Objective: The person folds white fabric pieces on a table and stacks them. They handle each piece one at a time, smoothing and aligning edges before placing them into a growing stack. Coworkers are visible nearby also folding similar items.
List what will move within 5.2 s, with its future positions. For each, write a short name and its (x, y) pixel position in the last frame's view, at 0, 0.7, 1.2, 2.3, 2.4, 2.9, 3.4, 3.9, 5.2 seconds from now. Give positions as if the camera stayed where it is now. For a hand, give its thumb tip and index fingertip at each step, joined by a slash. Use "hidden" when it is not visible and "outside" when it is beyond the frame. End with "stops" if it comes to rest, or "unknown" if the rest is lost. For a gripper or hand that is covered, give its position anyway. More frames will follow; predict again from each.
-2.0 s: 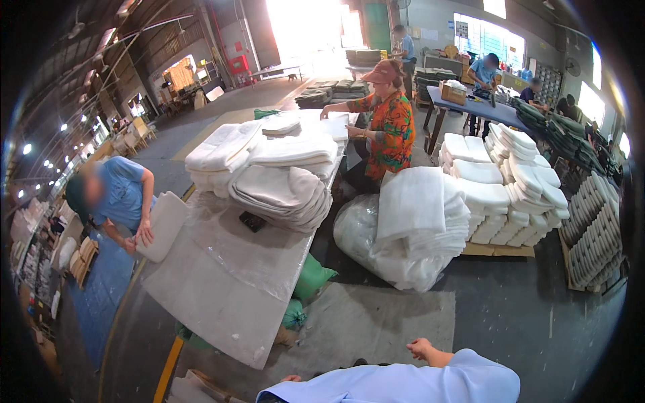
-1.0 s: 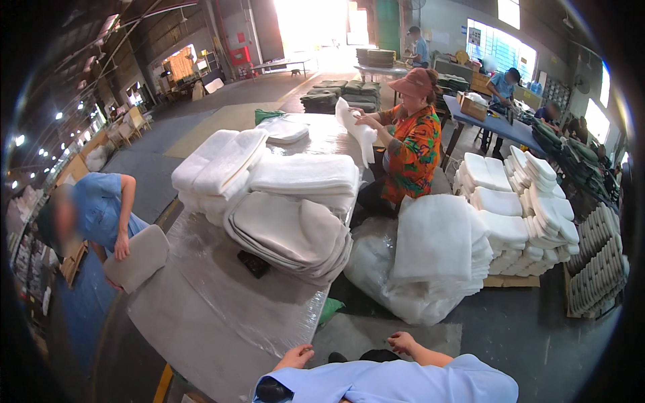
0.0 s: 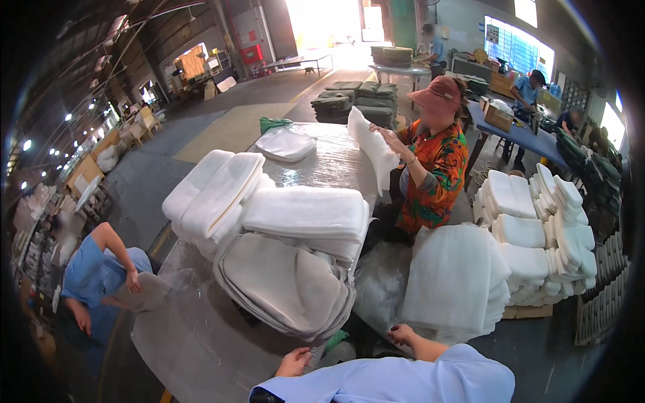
white foam pad with batting: (374, 148) (374, 148) (374, 148) (351, 135) (342, 138) (202, 284) (221, 388) stops
left hand: (311, 352)/(310, 349) (298, 355)/(298, 352) (282, 351)/(282, 351) (264, 339)/(259, 337) (264, 324)/(259, 322) (218, 329)/(197, 325) (216, 401)/outside (225, 385)/(205, 379) (244, 401)/(221, 390)
right hand: (384, 333)/(388, 332) (374, 311)/(381, 310) (367, 232)/(379, 231) (383, 144)/(382, 132) (377, 143)/(375, 132) (246, 278)/(243, 269) (238, 391)/(245, 382) (249, 387)/(238, 376) (217, 383)/(208, 363)

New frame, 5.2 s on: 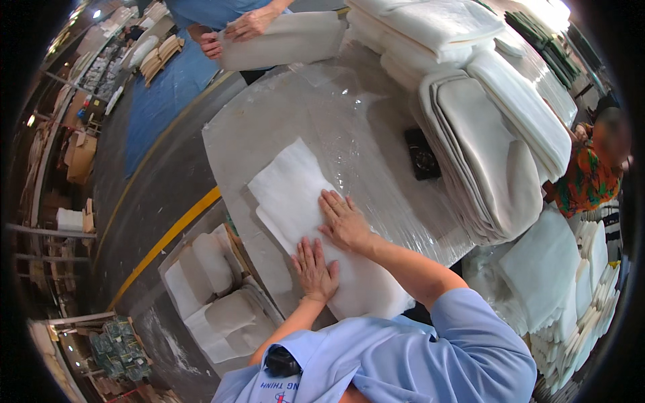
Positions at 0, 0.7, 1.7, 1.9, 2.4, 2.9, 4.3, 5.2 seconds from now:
white foam pad with batting: (324, 234) (327, 232) (323, 228) (324, 229) (323, 232) (329, 241) (336, 246) (289, 267)
left hand: (336, 261)/(315, 237) (315, 224)/(294, 206) (298, 204)/(283, 186) (291, 195)/(282, 187) (275, 208)/(255, 202) (314, 249)/(279, 248) (331, 269)/(305, 263) (241, 238)/(243, 243)
right hand: (320, 227)/(323, 196) (313, 211)/(303, 187) (308, 199)/(298, 183) (303, 188)/(295, 175) (304, 199)/(296, 173) (333, 244)/(325, 214) (362, 255)/(375, 226) (338, 282)/(327, 259)

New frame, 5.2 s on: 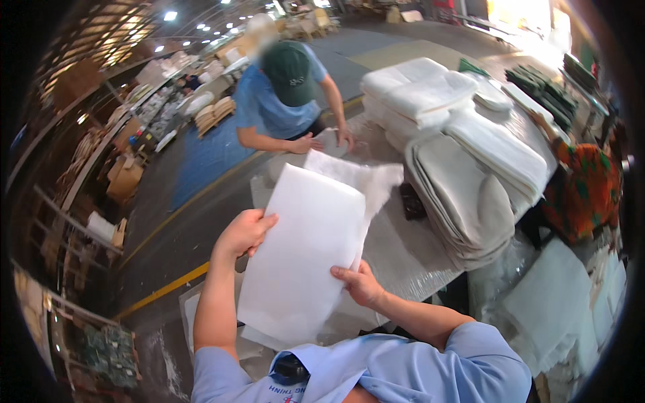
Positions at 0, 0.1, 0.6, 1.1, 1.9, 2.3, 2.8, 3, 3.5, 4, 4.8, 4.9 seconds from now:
white foam pad with batting: (302, 252) (329, 259) (353, 277) (346, 278) (348, 276) (347, 278) (345, 279) (346, 278) (349, 280) (353, 282) (351, 282) (347, 282)
left hand: (277, 218)/(276, 227) (321, 223)/(313, 232) (369, 256)/(365, 237) (394, 275)/(393, 253) (386, 259)/(380, 254) (381, 257)/(374, 253) (373, 252)/(373, 245) (373, 252)/(373, 244) (373, 251)/(372, 243) (373, 249)/(373, 244) (361, 243)/(358, 230) (341, 253)/(335, 241)
right hand: (334, 266)/(330, 255) (345, 280)/(342, 271) (398, 296)/(400, 299) (402, 258)/(409, 256) (379, 283)/(382, 271) (393, 262)/(396, 255) (372, 267)/(385, 242) (389, 257)/(401, 230) (389, 258)/(402, 232) (406, 272)/(415, 253) (402, 268)/(414, 250) (415, 266)/(427, 249)

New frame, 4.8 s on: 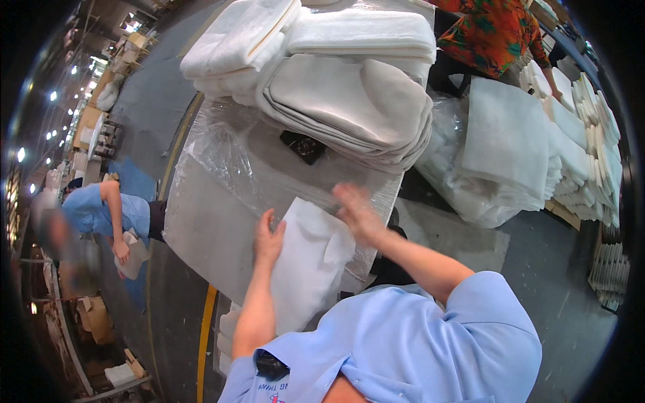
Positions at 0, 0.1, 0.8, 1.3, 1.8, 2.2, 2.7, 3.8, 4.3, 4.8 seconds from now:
left hand: (283, 224)/(271, 213) (274, 246)/(261, 238) (283, 277)/(278, 282) (287, 279)/(282, 287) (290, 283)/(284, 289) (293, 282)/(290, 283) (287, 288)/(266, 284) (276, 237)/(272, 225) (279, 234)/(280, 226) (279, 232)/(278, 224)
right hand: (338, 217)/(335, 192) (349, 205)/(348, 181) (279, 248)/(270, 218) (263, 194)/(256, 177) (264, 217)/(252, 196) (278, 230)/(270, 205) (305, 192)/(303, 170) (281, 231)/(278, 206) (300, 210)/(296, 190) (288, 234)/(288, 210)

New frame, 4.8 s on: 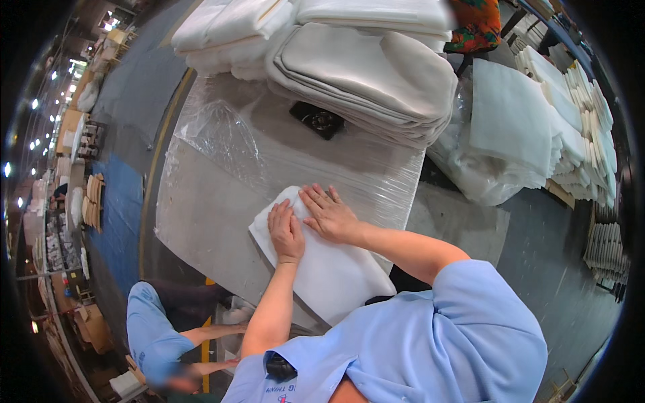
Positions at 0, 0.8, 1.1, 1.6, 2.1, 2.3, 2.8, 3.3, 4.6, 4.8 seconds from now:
left hand: (294, 216)/(292, 207) (324, 232)/(324, 229) (319, 233)/(320, 230) (318, 240)/(320, 232) (314, 251)/(314, 240) (310, 249)/(311, 243) (309, 250)/(310, 242) (304, 253)/(304, 241) (341, 273)/(323, 257) (340, 273)/(323, 258)
right hand: (306, 217)/(303, 191) (327, 217)/(325, 192) (323, 225)/(320, 204) (327, 230)/(323, 212) (320, 251)/(316, 224) (318, 264)/(314, 234) (340, 232)/(337, 206) (348, 248)/(340, 224) (363, 256)/(362, 230) (359, 262)/(358, 237)

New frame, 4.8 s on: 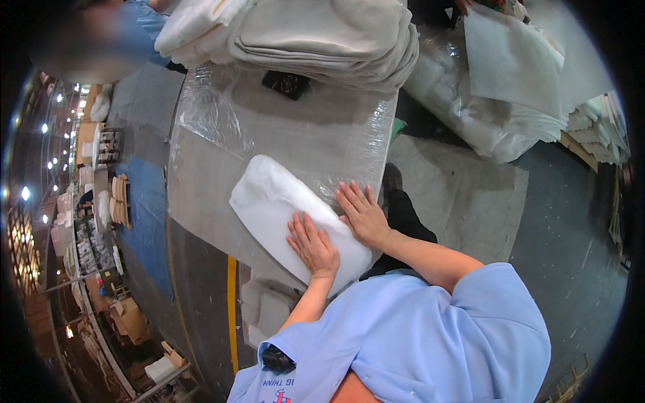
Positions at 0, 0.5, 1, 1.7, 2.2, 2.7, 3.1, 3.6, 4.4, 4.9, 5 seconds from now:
left hand: (323, 230)/(304, 214) (316, 229)/(300, 214) (273, 244)/(285, 238) (333, 231)/(313, 210) (334, 229)/(316, 210) (273, 236)/(250, 227) (287, 243)/(264, 235) (333, 235)/(327, 209) (335, 231)/(331, 207) (287, 221)/(273, 201) (248, 218)/(230, 209)
right hand: (342, 218)/(337, 191) (335, 240)/(331, 212) (361, 227)/(359, 223) (329, 190)/(322, 172) (323, 214)/(319, 192) (379, 201)/(379, 191) (370, 216)/(368, 212) (357, 200)/(369, 172) (348, 186)/(356, 156) (378, 192)/(386, 171) (380, 213)/(386, 195)

